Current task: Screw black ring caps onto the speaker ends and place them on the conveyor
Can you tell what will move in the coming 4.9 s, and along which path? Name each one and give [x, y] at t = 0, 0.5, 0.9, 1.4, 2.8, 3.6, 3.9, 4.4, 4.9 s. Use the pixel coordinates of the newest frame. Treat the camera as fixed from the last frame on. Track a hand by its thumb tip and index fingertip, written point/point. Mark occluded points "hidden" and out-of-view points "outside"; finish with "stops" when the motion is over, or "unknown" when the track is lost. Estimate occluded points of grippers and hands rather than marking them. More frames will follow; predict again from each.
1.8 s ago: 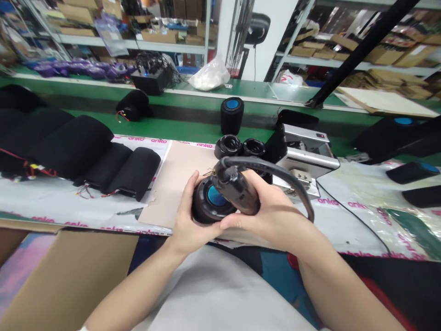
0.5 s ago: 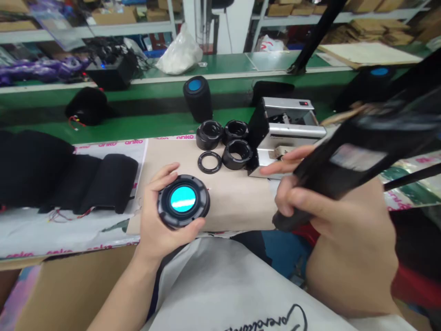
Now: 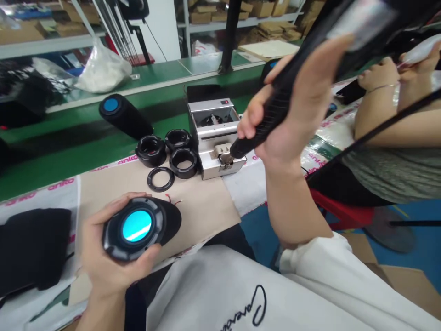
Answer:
black corded electric screwdriver: [310, 69] [261, 84] [240, 134] [193, 189] [191, 186] [200, 178] [156, 196] [183, 205] [202, 166]
black cylindrical speaker with blue end: [141, 227] [159, 215] [162, 215] [156, 216] [160, 215] [156, 218] [155, 223] [154, 224] [148, 231]
black ring cap: [135, 227] [154, 215] [156, 215] [159, 213] [155, 216] [166, 210] [138, 230] [151, 221] [154, 195]
left hand: [164, 236]/[129, 201] [180, 233]/[152, 188] [181, 238]/[152, 188] [185, 240]/[154, 187] [176, 251]/[150, 189] [174, 248]/[140, 197] [159, 259]/[142, 197] [163, 257]/[121, 200] [183, 247]/[98, 211]
right hand: [318, 12]/[270, 85] [232, 76]/[241, 106] [204, 167]/[220, 163] [179, 238]/[172, 186] [179, 234]/[176, 183] [182, 235]/[159, 173] [163, 251]/[126, 203] [153, 264]/[161, 189] [165, 227]/[166, 169]

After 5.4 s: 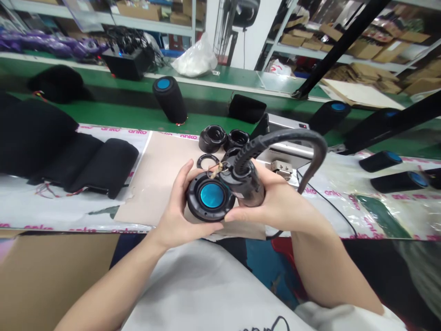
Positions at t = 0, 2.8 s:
black corded electric screwdriver: [245, 181] outside
left hand: [222, 228]/[190, 161] [222, 210]/[206, 170]
right hand: [223, 217]/[219, 168] outside

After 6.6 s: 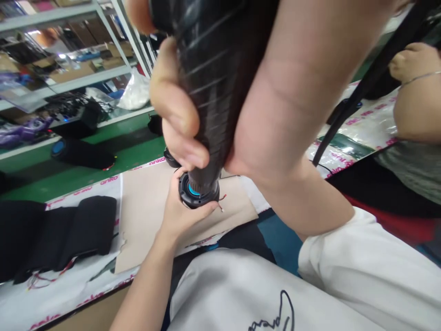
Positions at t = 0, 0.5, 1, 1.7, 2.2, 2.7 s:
black corded electric screwdriver: hidden hidden [298, 42] [289, 62] [290, 70] [290, 75]
left hand: [219, 201]/[193, 172] [218, 198]/[203, 186] [217, 203]/[190, 167] [216, 204]/[191, 167] [217, 207]/[186, 162] [215, 205]/[192, 167]

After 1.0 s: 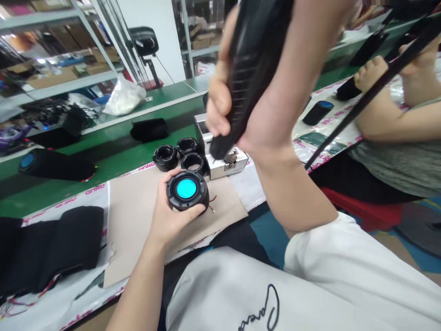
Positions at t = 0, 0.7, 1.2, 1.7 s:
black corded electric screwdriver: [252, 60] [254, 74] [259, 80] [262, 83]

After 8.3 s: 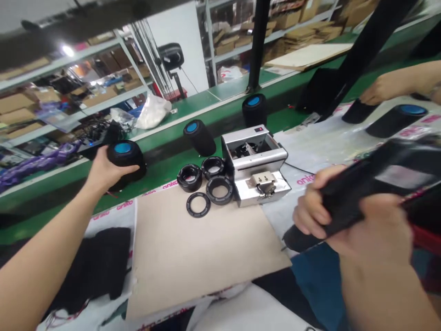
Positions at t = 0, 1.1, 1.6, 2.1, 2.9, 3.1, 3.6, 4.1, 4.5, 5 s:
black corded electric screwdriver: [365, 191] [196, 226] [206, 229] [195, 242] [177, 263] [176, 261] [174, 259] [173, 255] [177, 267] [172, 246]
black cylindrical speaker with blue end: hidden [155, 267] [160, 268] [165, 272] [157, 282] [154, 287] [149, 289] [152, 288] [154, 287] [151, 281]
black ring cap: [198, 204] [182, 225] [154, 255] [155, 281] [121, 306] [137, 298] [128, 303] [133, 302] [135, 301] [133, 295]
right hand: [361, 191]/[312, 185] [208, 233]/[188, 218] [182, 265]/[184, 239] unknown

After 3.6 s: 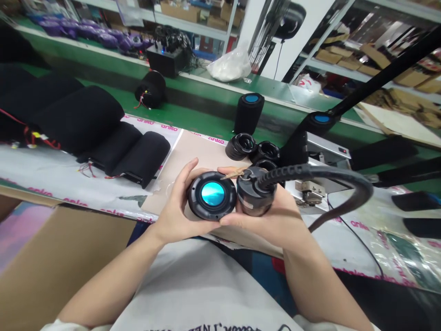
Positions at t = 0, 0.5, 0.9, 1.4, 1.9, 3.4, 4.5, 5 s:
black corded electric screwdriver: [254, 191] [247, 189] [244, 199] [249, 182] [248, 188] outside hidden hidden
black cylindrical speaker with blue end: [210, 198] [210, 199] [209, 200] [209, 194] [207, 195] [277, 204] [277, 202] [275, 200]
black ring cap: [213, 194] [213, 196] [212, 197] [209, 192] [208, 192] [288, 204] [289, 202] [288, 200]
left hand: [223, 227]/[198, 160] [222, 227]/[202, 163] [222, 229]/[204, 165] [224, 224]/[202, 160] [222, 223]/[199, 160] [283, 222]/[285, 177] [292, 223]/[278, 177] [291, 222]/[277, 176]
right hand: [216, 221]/[224, 177] [219, 218]/[223, 175] [217, 218]/[225, 177] [219, 212]/[225, 170] [220, 208]/[231, 179] outside/[435, 175] unknown

